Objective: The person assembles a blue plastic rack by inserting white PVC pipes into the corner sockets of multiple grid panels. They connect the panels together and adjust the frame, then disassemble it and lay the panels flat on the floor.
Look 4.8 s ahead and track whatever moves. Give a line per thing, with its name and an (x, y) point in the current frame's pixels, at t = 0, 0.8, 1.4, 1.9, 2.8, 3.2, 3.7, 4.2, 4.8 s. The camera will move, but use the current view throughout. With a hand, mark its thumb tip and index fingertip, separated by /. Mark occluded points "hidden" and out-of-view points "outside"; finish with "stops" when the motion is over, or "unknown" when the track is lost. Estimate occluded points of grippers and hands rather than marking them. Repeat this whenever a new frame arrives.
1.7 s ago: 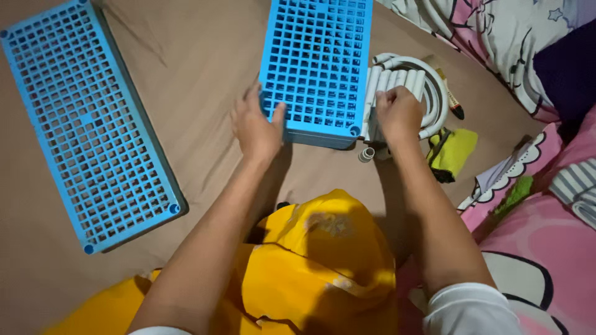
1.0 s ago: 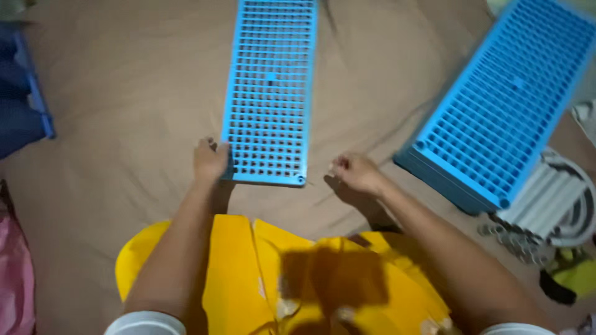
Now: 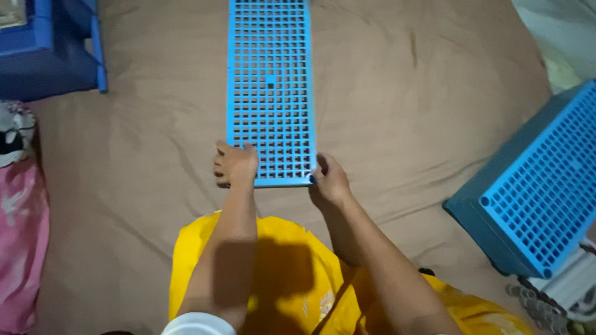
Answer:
blue plastic grid panel: (573, 167) (579, 141) outside (451, 65) (353, 81) (353, 81) (349, 77) stops
blue plastic grid panel: hidden hidden hidden (589, 166) (589, 166) (589, 166) (589, 166) outside outside
left hand: (247, 144)/(218, 143) (449, 165)/(436, 161) (470, 166)/(470, 151) (368, 174)/(364, 155) (301, 181)/(299, 161) (300, 192)/(302, 159) (386, 188)/(384, 166) (450, 181)/(446, 168) (390, 192)/(396, 162)
right hand: (314, 165)/(318, 152) (523, 208)/(530, 222) (551, 212)/(559, 216) (469, 156)/(479, 153) (385, 155)/(390, 150) (381, 154)/(386, 148) (531, 190)/(555, 191) (524, 218)/(521, 231) (586, 219)/(569, 223)

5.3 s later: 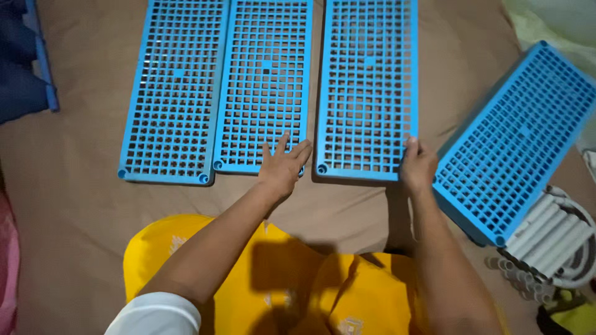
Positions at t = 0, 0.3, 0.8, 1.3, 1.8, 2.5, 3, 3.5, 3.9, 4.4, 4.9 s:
blue plastic grid panel: (179, 73) (179, 73) (182, 66) (182, 54) (188, 61) (177, 70) stops
blue plastic grid panel: (267, 65) (267, 65) (267, 65) (271, 65) (276, 65) (242, 64) stops
blue plastic grid panel: (371, 61) (350, 70) (345, 77) (340, 79) (353, 74) (323, 73) stops
blue plastic grid panel: (525, 131) (525, 131) (525, 131) (525, 131) (525, 131) (519, 114) (541, 106) (539, 54) (406, 68) (403, 77) (412, 89)
left hand: (290, 176)/(309, 146) (273, 175)/(270, 138) (200, 159)/(197, 166) (207, 151)/(199, 153) (219, 158)/(223, 165) (330, 181)/(328, 148) (320, 175)/(331, 149) (305, 175)/(312, 144) (253, 165)/(267, 136) (276, 170)/(273, 136) (340, 180)/(355, 148)
right hand: (412, 137)/(407, 143) (392, 144)/(388, 146) (387, 150)/(384, 154) (376, 155)/(395, 146) (389, 147)/(410, 135) (492, 182)/(504, 202) (523, 178)/(521, 195) (538, 152)/(521, 166) (436, 137)/(433, 148) (423, 149)/(426, 153) (462, 171)/(480, 184)

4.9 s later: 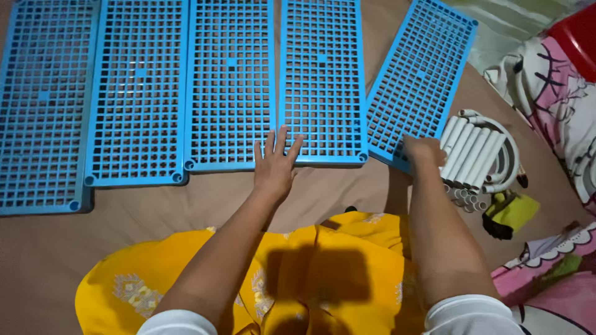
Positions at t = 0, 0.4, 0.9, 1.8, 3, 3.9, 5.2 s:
blue plastic grid panel: (45, 97) (45, 97) (45, 97) (45, 97) (45, 97) (77, 67) (141, 68)
blue plastic grid panel: (141, 73) (141, 73) (141, 73) (141, 73) (145, 73) (232, 39) (105, 64)
blue plastic grid panel: (421, 74) (428, 74) (450, 47) (425, 67) (394, 102) stops
left hand: (293, 172)/(299, 137) (293, 164)/(290, 134) (291, 165)/(288, 138) (230, 160)/(227, 164) (188, 153)/(187, 152) (127, 164)/(128, 165) (125, 165)/(121, 157)
right hand: (406, 137)/(425, 146) (391, 141)/(380, 144) (451, 121)/(449, 111) (426, 144)/(421, 134) (280, 166)/(271, 176) (310, 125)/(306, 125) (221, 141)/(227, 147)

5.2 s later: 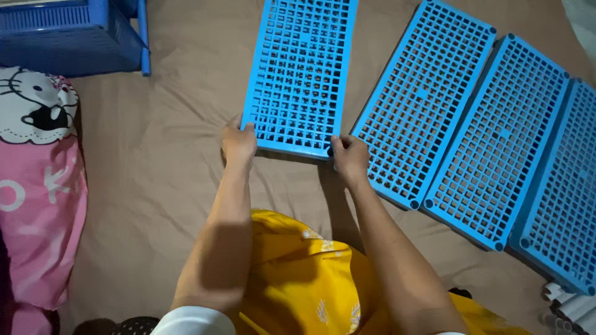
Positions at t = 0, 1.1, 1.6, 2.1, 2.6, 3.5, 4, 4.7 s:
blue plastic grid panel: (423, 94) (423, 94) (423, 94) (423, 94) (427, 84) (414, 44) (309, 18) (305, 20)
left hand: (250, 124)/(249, 116) (243, 119)/(240, 111) (246, 120)/(244, 115) (242, 129)/(240, 128) (302, 140)/(304, 138) (316, 140)/(312, 133) (245, 121)/(247, 119) (235, 116)/(239, 115)
right hand: (334, 136)/(334, 143) (334, 135)/(337, 143) (337, 134)/(337, 140) (350, 147)/(352, 156) (410, 191)/(404, 196) (403, 170)/(396, 167) (338, 130)/(330, 132) (327, 129)/(324, 134)

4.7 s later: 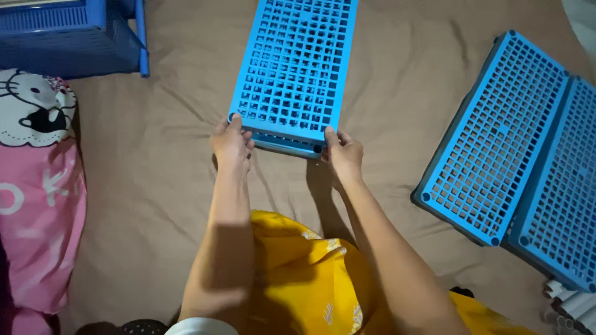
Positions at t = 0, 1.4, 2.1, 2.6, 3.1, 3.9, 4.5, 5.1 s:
blue plastic grid panel: (305, 18) (355, 62) (354, 68) (351, 68) (368, 72) (360, 75) (360, 75) hidden
blue plastic grid panel: (504, 129) (504, 129) (504, 129) (504, 129) (504, 129) (512, 103) (518, 67) (374, 87)
left hand: (236, 115)/(239, 113) (298, 172)/(288, 174) (293, 176)/(287, 173) (304, 125)/(300, 123) (310, 128)/(306, 128) (422, 152)/(405, 147) (396, 145)/(383, 139) (308, 154)/(302, 151)
right hand: (328, 127)/(325, 132) (392, 178)/(380, 185) (385, 187)/(384, 181) (378, 150)/(375, 154) (378, 158)/(379, 159) (462, 197)/(479, 212) (481, 188)/(469, 188) (394, 174)/(391, 171)

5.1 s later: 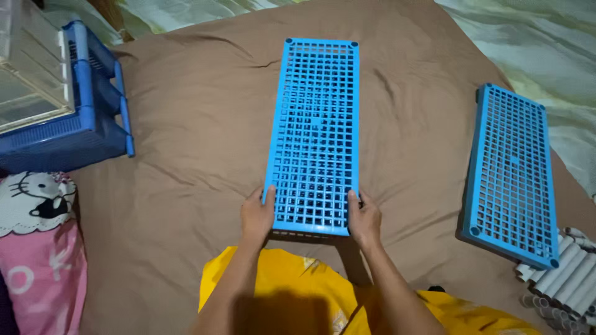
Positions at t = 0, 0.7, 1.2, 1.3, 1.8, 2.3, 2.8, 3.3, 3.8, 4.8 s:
blue plastic grid panel: (316, 122) (319, 126) (326, 126) (327, 126) (325, 123) (268, 114) (218, 116) (246, 115) stops
blue plastic grid panel: (514, 161) (514, 161) (514, 161) (514, 161) (514, 161) (514, 161) (514, 161) (504, 154) (509, 137) (400, 137)
left hand: (273, 187)/(268, 184) (273, 187)/(275, 190) (275, 197)/(277, 188) (275, 196)/(277, 186) (282, 183)/(279, 185) (246, 183)/(245, 181) (211, 185)/(202, 184) (331, 209)/(328, 199) (349, 210)/(349, 206) (330, 190)/(329, 186)
right hand: (351, 192)/(351, 190) (358, 189)/(358, 190) (363, 198)/(362, 192) (361, 199)/(361, 193) (347, 199)/(345, 194) (304, 193)/(302, 185) (273, 188)/(278, 176) (461, 206)/(461, 211) (470, 201)/(466, 196) (369, 222)/(368, 203)

